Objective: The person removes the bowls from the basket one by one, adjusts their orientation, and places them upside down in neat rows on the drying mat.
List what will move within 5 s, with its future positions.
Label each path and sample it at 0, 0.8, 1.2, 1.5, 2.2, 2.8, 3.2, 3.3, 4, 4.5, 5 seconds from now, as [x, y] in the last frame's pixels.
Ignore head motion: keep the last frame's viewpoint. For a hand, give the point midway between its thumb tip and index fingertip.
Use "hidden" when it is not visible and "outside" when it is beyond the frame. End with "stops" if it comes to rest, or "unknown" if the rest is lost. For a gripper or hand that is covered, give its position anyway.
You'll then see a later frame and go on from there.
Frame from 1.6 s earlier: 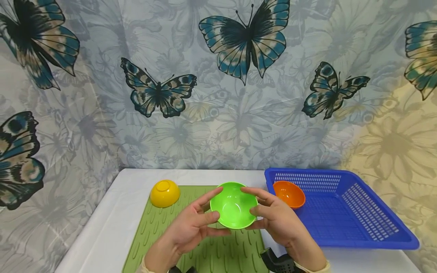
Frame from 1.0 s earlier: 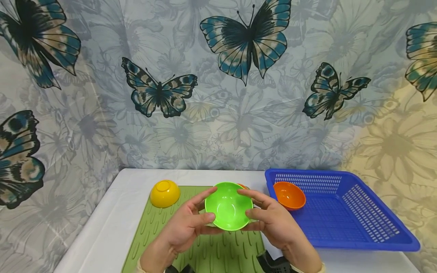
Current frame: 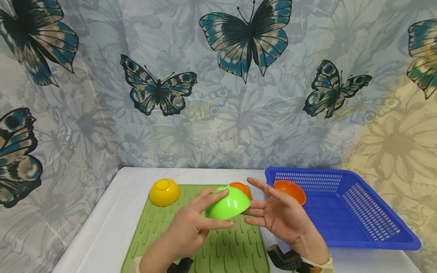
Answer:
green plastic bowl: [227, 203] [234, 219] [233, 220] [237, 215] [230, 209] [215, 210] [184, 230] [177, 233] [156, 242] [152, 245] [153, 246]
left hand: [227, 224] [230, 245] [228, 246] [237, 242] [233, 209] [218, 209] [187, 225] [179, 228] [155, 238] stops
right hand: [264, 185] [255, 202] [252, 204] [256, 202] [245, 198] [228, 207] [197, 226] [190, 230] [171, 238] [169, 241] [174, 239]

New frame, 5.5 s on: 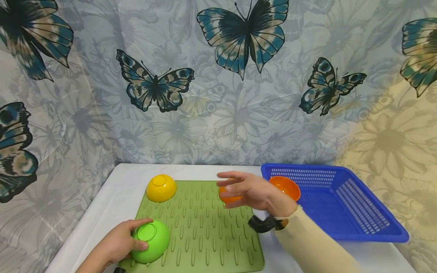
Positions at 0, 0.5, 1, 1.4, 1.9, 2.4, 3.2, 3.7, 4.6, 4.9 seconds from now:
orange plastic bowl: [285, 187] [285, 187] [285, 187] [287, 193] [293, 187] [305, 183] [290, 195] [258, 212] [231, 219] [229, 217]
left hand: [155, 236] [155, 236] [156, 236] [156, 235] [156, 236] [156, 235] [159, 231] [227, 215] stops
right hand: [228, 182] [307, 162] [297, 179] [296, 190] [308, 188] [320, 184] [307, 192] [275, 206] unknown

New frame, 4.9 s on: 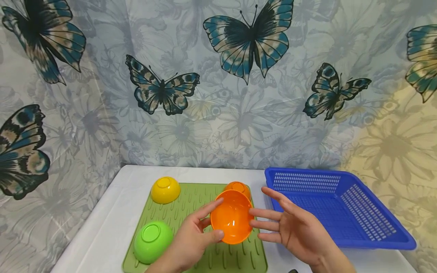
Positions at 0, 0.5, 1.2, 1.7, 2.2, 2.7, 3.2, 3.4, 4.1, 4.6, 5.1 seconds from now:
orange plastic bowl: [232, 217] [239, 228] [245, 249] [243, 245] [240, 227] [238, 228] [239, 236] stops
left hand: [231, 217] [243, 253] outside outside [249, 231] [246, 226] [246, 232] [245, 234] stops
right hand: [277, 196] [277, 198] [260, 228] [258, 228] [258, 218] [252, 225] [251, 232] [253, 234] [254, 236] stops

